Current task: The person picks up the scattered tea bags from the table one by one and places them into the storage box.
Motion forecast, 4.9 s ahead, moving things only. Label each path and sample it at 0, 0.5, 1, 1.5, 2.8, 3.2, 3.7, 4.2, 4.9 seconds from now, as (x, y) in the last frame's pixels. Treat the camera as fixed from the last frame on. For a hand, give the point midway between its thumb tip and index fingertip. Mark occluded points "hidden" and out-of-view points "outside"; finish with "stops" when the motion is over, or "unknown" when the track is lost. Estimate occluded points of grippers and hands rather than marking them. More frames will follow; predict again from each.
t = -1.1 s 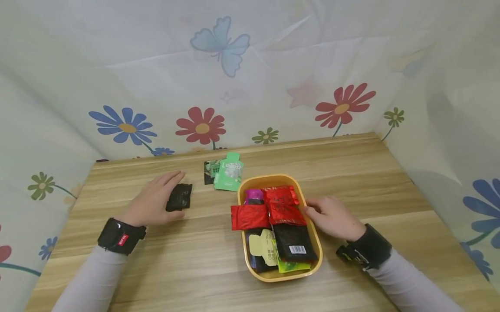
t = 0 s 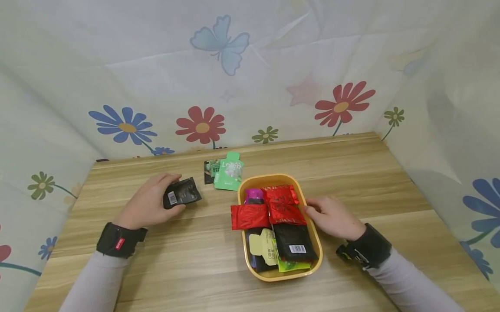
black tea bag with barcode: (182, 193) (224, 205) (281, 229) (299, 248) stops
black tea bag with barcode: (164, 198) (164, 198) (164, 198) (164, 198) (167, 199) (166, 199) (170, 201) (177, 196) (243, 202)
left hand: (190, 190) (232, 202) (287, 225) (285, 237) (178, 198) (176, 198) (177, 197) (184, 195) (249, 202)

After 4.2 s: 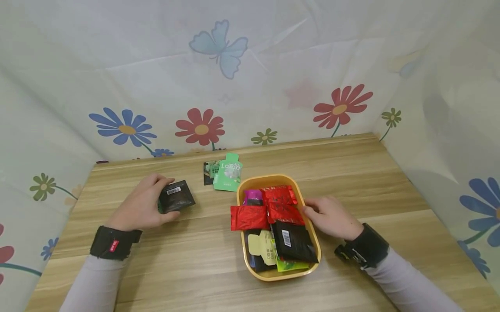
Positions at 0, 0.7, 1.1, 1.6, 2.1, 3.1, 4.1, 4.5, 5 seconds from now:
black tea bag with barcode: (177, 197) (243, 204) (282, 216) (297, 235) stops
dark tea bag with teal label: (156, 209) (156, 209) (156, 209) (156, 209) (156, 209) (159, 207) (166, 204) (193, 201) (250, 202)
left hand: (183, 195) (247, 202) (285, 211) (272, 211) (213, 200) (170, 204) (175, 202) (201, 199) (256, 199)

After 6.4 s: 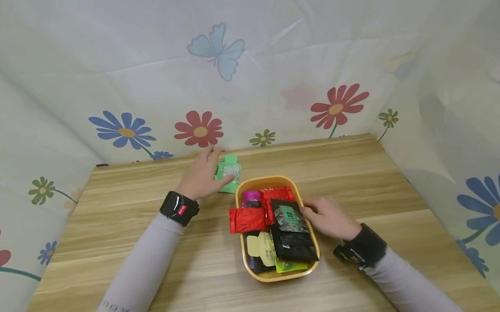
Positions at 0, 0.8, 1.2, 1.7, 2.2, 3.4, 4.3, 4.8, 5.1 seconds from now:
light green tea packet: (229, 174) (231, 172) (229, 173) (226, 173) (223, 169) (262, 194) stops
left hand: (234, 162) (238, 173) (236, 176) (229, 178) (226, 172) (249, 172) (220, 177) stops

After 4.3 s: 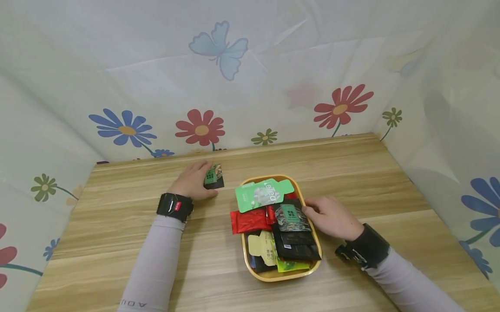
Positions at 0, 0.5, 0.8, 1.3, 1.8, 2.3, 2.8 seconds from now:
dark tea bag with green label and tan picture: (213, 177) (215, 177) (216, 177) (219, 175) (242, 181) (267, 207) (274, 221)
left hand: (221, 176) (221, 175) (221, 176) (224, 176) (248, 181) (274, 204) (279, 206)

